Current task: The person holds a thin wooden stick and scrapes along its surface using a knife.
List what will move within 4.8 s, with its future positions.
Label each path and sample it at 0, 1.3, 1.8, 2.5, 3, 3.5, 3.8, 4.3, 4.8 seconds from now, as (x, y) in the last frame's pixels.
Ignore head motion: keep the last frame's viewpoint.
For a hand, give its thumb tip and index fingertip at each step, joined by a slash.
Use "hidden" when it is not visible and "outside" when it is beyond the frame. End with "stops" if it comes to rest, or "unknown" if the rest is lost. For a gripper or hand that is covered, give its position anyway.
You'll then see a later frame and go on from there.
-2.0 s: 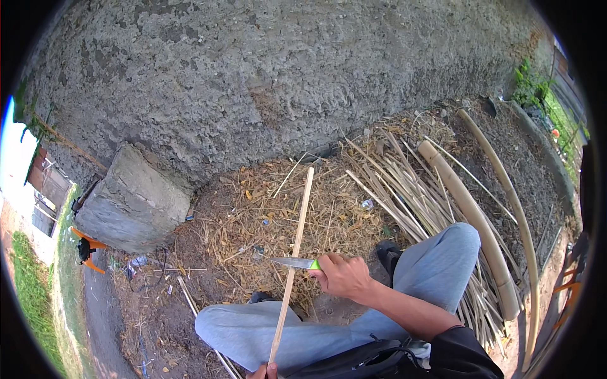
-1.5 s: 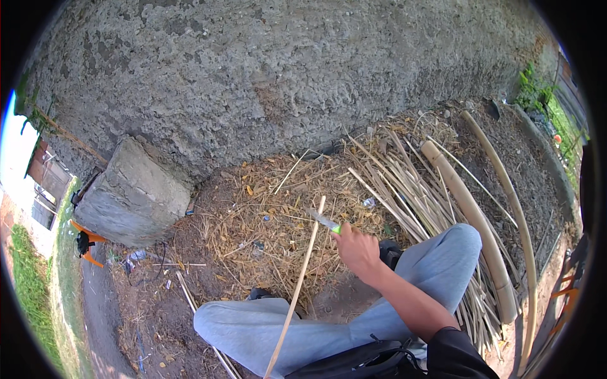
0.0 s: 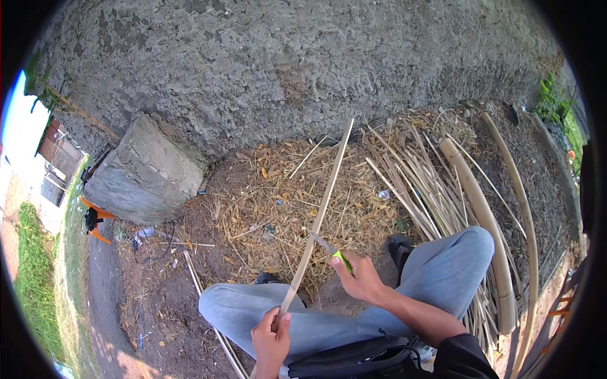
thin wooden stick: (309, 248) (287, 256) (303, 252) (310, 249) (306, 240) (309, 242) (309, 246) (306, 247) (323, 245)
knife with green handle: (334, 253) (351, 219) (316, 273) (312, 283) (311, 274) (318, 261) (310, 280) (310, 271) (346, 209)
left hand: (287, 315)/(282, 314) (278, 319)/(289, 322) (288, 306)/(301, 310) (292, 305)/(304, 314) (293, 301)/(303, 311) (290, 307)/(301, 318) (293, 308)/(303, 318) (292, 312)/(299, 320) (296, 323)/(301, 331)
right hand: (339, 256)/(341, 263) (350, 230)/(358, 234) (318, 280)/(331, 277) (317, 288)/(330, 285) (313, 279)/(327, 278) (323, 265)/(333, 265) (315, 285)/(326, 281) (312, 277)/(327, 275) (345, 222)/(353, 227)

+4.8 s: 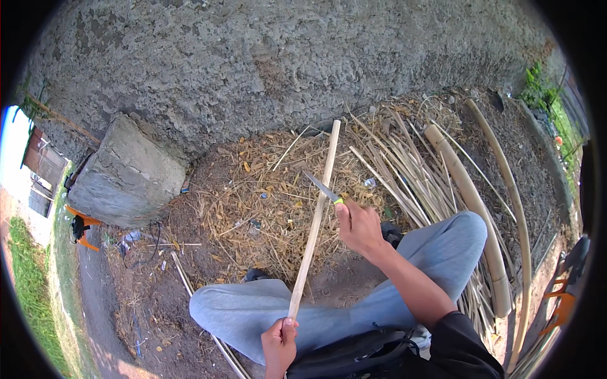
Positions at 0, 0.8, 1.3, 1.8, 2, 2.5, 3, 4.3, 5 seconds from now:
thin wooden stick: (313, 237) (313, 240) (299, 229) (295, 231) (306, 238) (300, 230) (306, 254) (222, 266) (390, 147)
knife with green handle: (336, 199) (324, 210) (311, 240) (300, 267) (318, 223) (309, 242) (337, 190) (324, 241) (386, 168)
left hand: (290, 319)/(297, 326) (285, 321)/(293, 329) (279, 316)/(288, 325) (278, 313)/(286, 320) (283, 318)/(290, 326) (274, 324)/(279, 333) (271, 351)/(275, 360) (192, 282)/(176, 277) (321, 239)/(322, 231)
right hand: (336, 212)/(344, 217) (327, 219)/(338, 224) (310, 251)/(324, 250) (303, 273)/(317, 269) (319, 235)/(331, 236) (310, 252)/(326, 250) (341, 195)/(350, 202) (337, 238)/(328, 226) (372, 169)/(361, 173)

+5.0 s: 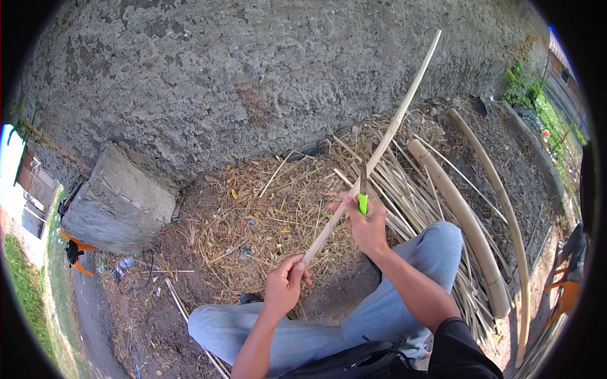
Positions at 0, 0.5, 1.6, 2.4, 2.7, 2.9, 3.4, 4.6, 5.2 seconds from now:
thin wooden stick: (366, 173) (353, 153) (373, 168) (385, 160) (381, 163) (373, 186) (379, 182) (359, 158) (294, 184)
knife with green handle: (363, 194) (345, 216) (363, 212) (361, 216) (366, 208) (373, 202) (370, 209) (339, 225) (304, 263)
left hand: (304, 266)/(305, 258) (317, 286)/(320, 269) (314, 278)/(308, 270) (298, 275)/(299, 272) (285, 267)/(288, 267) (261, 260)/(274, 261) (299, 273)/(291, 268) (306, 274)/(308, 279) (287, 296)/(300, 301)
right hand: (348, 196)/(339, 201) (332, 220)/(325, 218) (337, 213)/(341, 214) (337, 218)/(335, 221) (345, 208)/(340, 215) (351, 202)/(344, 212) (348, 208)/(342, 214) (326, 226)/(323, 230) (303, 271)/(304, 260)

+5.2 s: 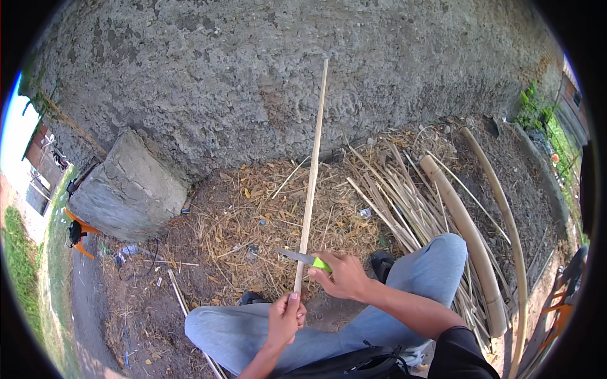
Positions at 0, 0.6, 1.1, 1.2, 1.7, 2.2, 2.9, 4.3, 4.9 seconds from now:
thin wooden stick: (312, 185) (294, 211) (295, 210) (293, 209) (295, 198) (295, 191) hidden (297, 206) (299, 205)
knife with green handle: (315, 262) (307, 307) (300, 314) (299, 318) (296, 311) (296, 308) (315, 259) (312, 261) (309, 257)
left hand: (295, 293)/(307, 300) (287, 310)/(300, 319) (291, 317)/(293, 331) (291, 319)/(293, 333) (286, 314)/(290, 328) (287, 312)/(295, 323) unknown
right hand: (313, 269)/(315, 259) (312, 315)/(318, 302) (305, 320)/(309, 307) (304, 324)/(308, 309) (300, 318)/(306, 304) (303, 306)/(310, 294) (316, 265)/(325, 259) (311, 272)/(321, 268) (308, 271)/(317, 261)

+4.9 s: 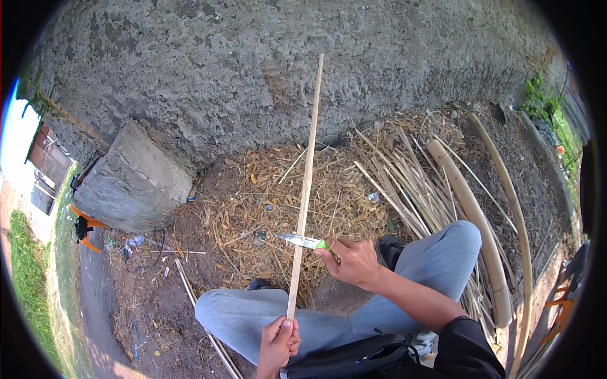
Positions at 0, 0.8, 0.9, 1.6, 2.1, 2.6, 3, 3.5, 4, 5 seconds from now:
thin wooden stick: (306, 191) (314, 199) (314, 194) (310, 201) (308, 199) (321, 193) (329, 189) (315, 175) (319, 185) (308, 182)
knife with green handle: (318, 244) (318, 244) (310, 264) (321, 238) (318, 240) (319, 256) (320, 253) (307, 289) (325, 241) (316, 266)
left hand: (289, 322)/(297, 331) (289, 324)/(295, 333) (289, 323)/(295, 333) (287, 327)/(294, 337) (287, 331)/(294, 342) (284, 334)/(291, 346) (285, 332)/(291, 345) (291, 315)/(299, 324) (296, 318)/(303, 328) (291, 321)/(300, 327)
right hand: (317, 259)/(326, 248) (318, 253)/(328, 246) (315, 258)/(325, 252) (321, 247)/(330, 239) (317, 253)/(327, 247) (321, 260)/(330, 252) (323, 259)/(332, 249) (310, 294)/(319, 282) (326, 247)/(338, 247) (319, 280)/(325, 266)

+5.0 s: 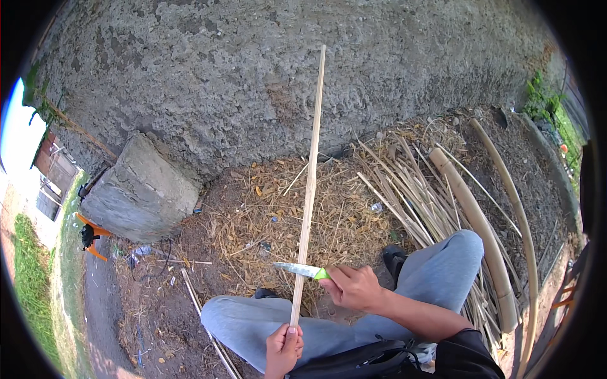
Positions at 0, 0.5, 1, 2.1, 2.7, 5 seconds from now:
thin wooden stick: (310, 191) (312, 205) (310, 200) (325, 201) (316, 199) (341, 205)
knife with green handle: (318, 273) (325, 242) (309, 268) (323, 250) (314, 274) (330, 249)
left hand: (294, 326)/(302, 332) (290, 329)/(298, 338) (287, 331)/(293, 343) (289, 337)/(295, 348) (287, 336)/(293, 347) (291, 332)/(292, 326)
right hand: (321, 286)/(327, 273) (327, 250)/(335, 244) (316, 273)/(323, 262) (330, 253)/(338, 244) (323, 266)/(330, 256) (336, 260)/(342, 256)

